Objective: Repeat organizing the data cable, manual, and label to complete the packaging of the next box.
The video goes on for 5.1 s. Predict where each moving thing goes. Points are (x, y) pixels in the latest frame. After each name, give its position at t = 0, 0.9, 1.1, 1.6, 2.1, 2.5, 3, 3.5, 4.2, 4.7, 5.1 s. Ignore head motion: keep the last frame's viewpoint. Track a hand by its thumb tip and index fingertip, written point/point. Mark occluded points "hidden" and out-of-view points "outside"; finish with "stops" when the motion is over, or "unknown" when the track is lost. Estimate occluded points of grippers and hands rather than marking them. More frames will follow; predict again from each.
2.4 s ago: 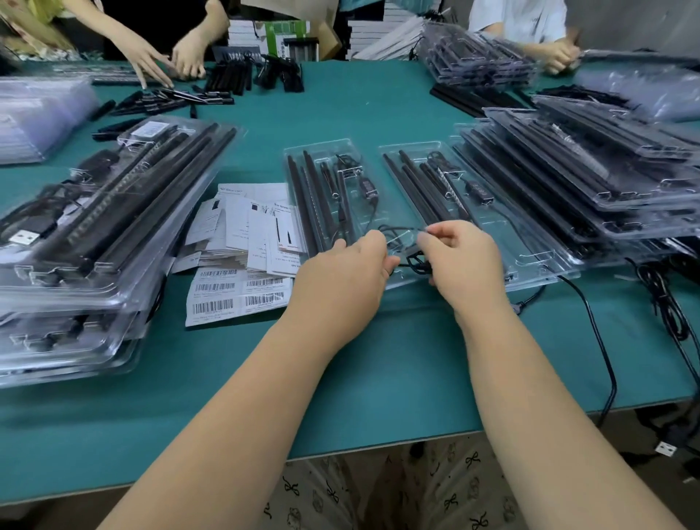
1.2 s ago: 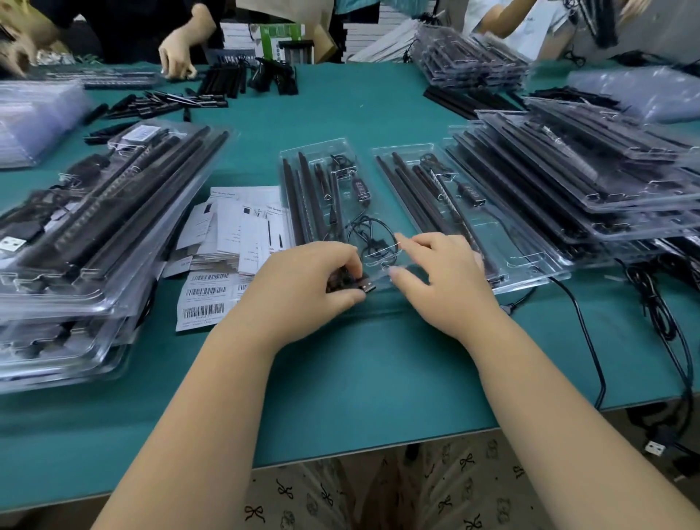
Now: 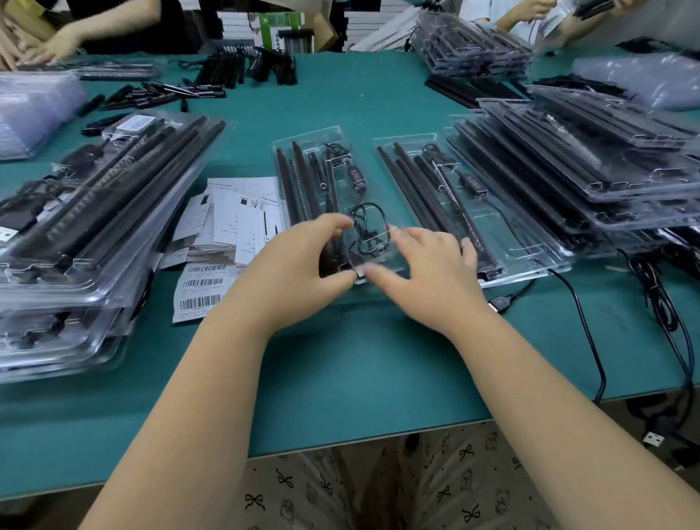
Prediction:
folded white manual: hidden hidden hidden hidden hidden hidden hidden hidden hidden (253, 178) (343, 170)
left hand: (357, 273)/(354, 222) (345, 269)/(349, 272) (350, 271)/(356, 266) (349, 269)/(369, 218) (350, 268)/(376, 217) (348, 269)/(374, 224) (341, 271)/(368, 229) (330, 267)/(349, 234) (243, 223)/(229, 232) (230, 188)/(228, 184) (338, 162)/(332, 154)
right hand: (361, 261)/(384, 226) (369, 245)/(383, 247) (381, 239)/(393, 248) (383, 234)/(394, 210) (401, 238)/(399, 223) (399, 256)/(390, 265) (359, 328)/(375, 260) (366, 311)/(378, 264) (386, 230)/(382, 208) (405, 210)/(392, 197) (347, 189)/(367, 173)

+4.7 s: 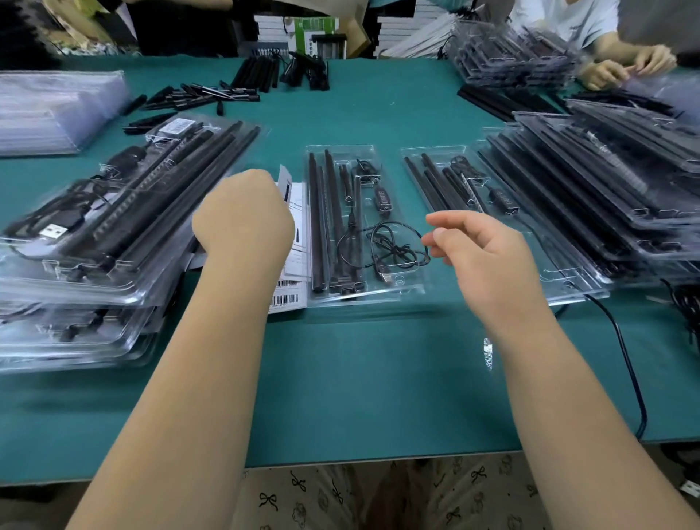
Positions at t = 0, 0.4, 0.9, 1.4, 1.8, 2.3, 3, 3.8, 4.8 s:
coiled black USB cable: (385, 248) (385, 248) (385, 248) (385, 248) (419, 242) (413, 252) (405, 266) hidden hidden
folded white manual: (284, 186) (375, 184) (386, 215) (435, 213) (456, 226) (421, 234) (438, 233) (400, 234) (388, 245)
left hand: (262, 194)/(260, 191) (372, 176)/(366, 168) (382, 197)/(382, 207) (408, 214)/(405, 209) (419, 252)/(412, 216) (417, 237)/(408, 205) (411, 225)/(403, 195) (421, 244)/(416, 218) (385, 264)/(402, 221)
right hand: (435, 228)/(424, 215) (379, 204)/(400, 188) (395, 218)/(388, 211) (440, 209)/(450, 180) (461, 229)/(447, 226) (423, 237)/(432, 212) (450, 234)/(442, 219) (410, 233)/(412, 246) (393, 263)/(379, 271)

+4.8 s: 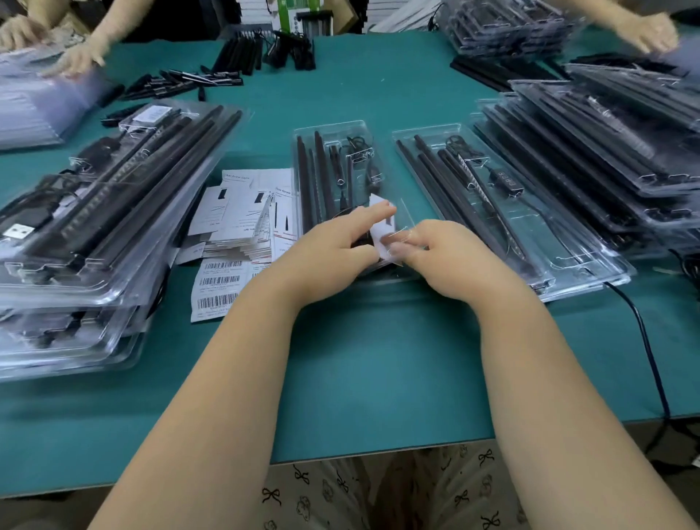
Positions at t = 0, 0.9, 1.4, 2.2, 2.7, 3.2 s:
folded white manual: (382, 227) (383, 224) (385, 220) (388, 210) (389, 217) (392, 215)
left hand: (379, 248)/(395, 202) (384, 258)/(397, 218) (373, 263)/(395, 215) (377, 255)/(398, 206) (361, 244)/(394, 212) (370, 256)/(400, 211)
right hand: (388, 246)/(373, 256) (402, 254)/(413, 233) (381, 258)/(394, 272) (379, 253)/(400, 253) (391, 255)/(400, 265) (385, 257)/(409, 262)

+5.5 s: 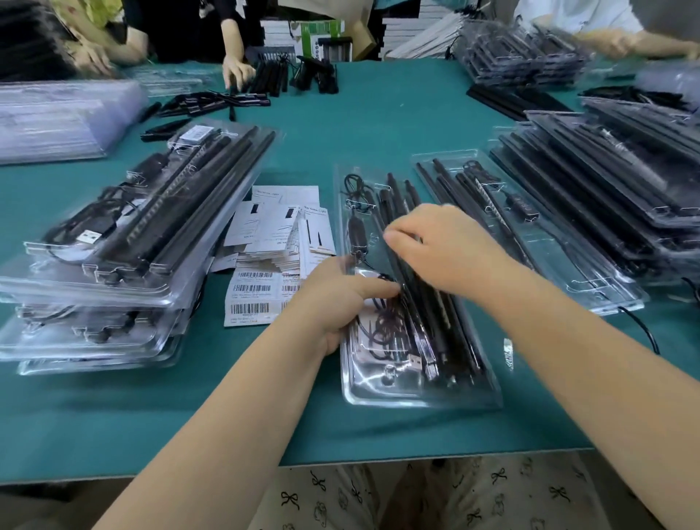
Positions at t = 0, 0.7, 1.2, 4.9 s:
coiled black USB cable: (381, 328) (384, 320) (386, 314) (386, 314)
barcode sticker sheet: (260, 295) (260, 295) (303, 290) (473, 293)
pile of folded white manuals: (273, 235) (273, 235) (273, 235) (249, 242)
left hand: (396, 292)/(378, 267) (397, 276)/(352, 297) (321, 301)/(278, 279) (309, 199)/(315, 203)
right hand: (385, 224)/(393, 255) (346, 242)/(343, 217) (343, 241)/(343, 217) (383, 221)/(387, 241)

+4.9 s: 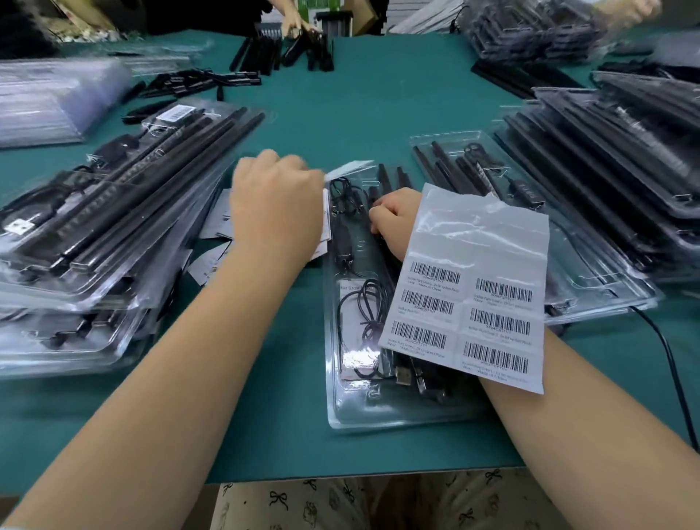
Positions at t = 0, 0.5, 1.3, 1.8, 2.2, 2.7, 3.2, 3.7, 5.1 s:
barcode sticker sheet: (470, 286) (470, 285) (377, 187) (371, 203) (365, 194) (366, 192) (357, 192) (292, 247) (235, 224)
small barcode label: (435, 275) (432, 272) (355, 208) (371, 213) (366, 219) (374, 217) (472, 133) (419, 174) (358, 186)
pile of folded white manuals: (222, 235) (250, 246) stops
left hand: (291, 187)/(298, 191) (456, 268)/(381, 298) (351, 209)/(364, 214) (378, 224)/(386, 242) (353, 208)/(384, 215) (338, 221)/(360, 225) (313, 210)/(321, 225) (232, 210)/(210, 181) (397, 247)/(361, 204)

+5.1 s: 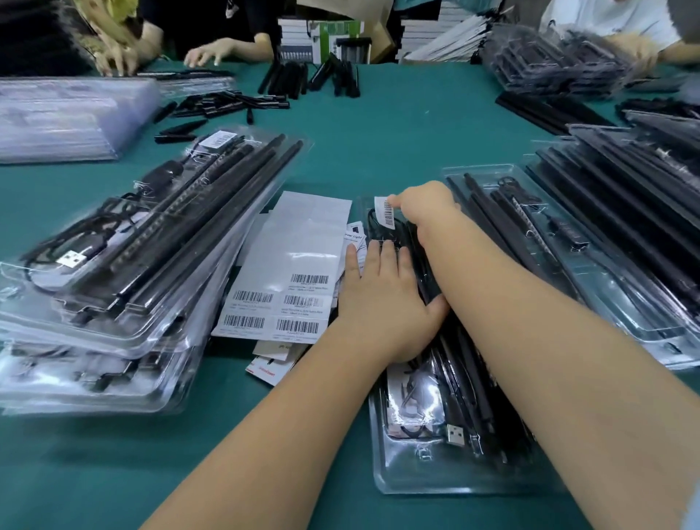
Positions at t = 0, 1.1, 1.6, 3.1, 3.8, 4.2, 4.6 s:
clear blister pack with black light bars: (443, 344) (443, 344) (436, 325) (448, 332) (405, 319) (413, 298) (437, 303)
coiled black USB cable: (416, 399) (416, 399) (396, 382) (415, 407) (367, 362) (420, 330) (438, 396)
folded white manual: (413, 402) (413, 402) (402, 398) (414, 422) (371, 365) (413, 332) (437, 326)
small barcode label: (384, 212) (381, 217) (384, 217) (401, 223) (408, 195) (349, 177) hidden
left hand: (441, 286)/(400, 237) (443, 287)/(400, 238) (447, 285)/(405, 232) (457, 287)/(417, 224) (401, 290)/(393, 249) (397, 259)/(393, 247) (424, 191)/(435, 217)
right hand: (394, 200)/(398, 207) (366, 230)/(392, 198) (371, 181)/(390, 189) (394, 198)/(383, 192) (410, 173)/(403, 171) (400, 231)/(400, 229) (412, 176)/(410, 234)

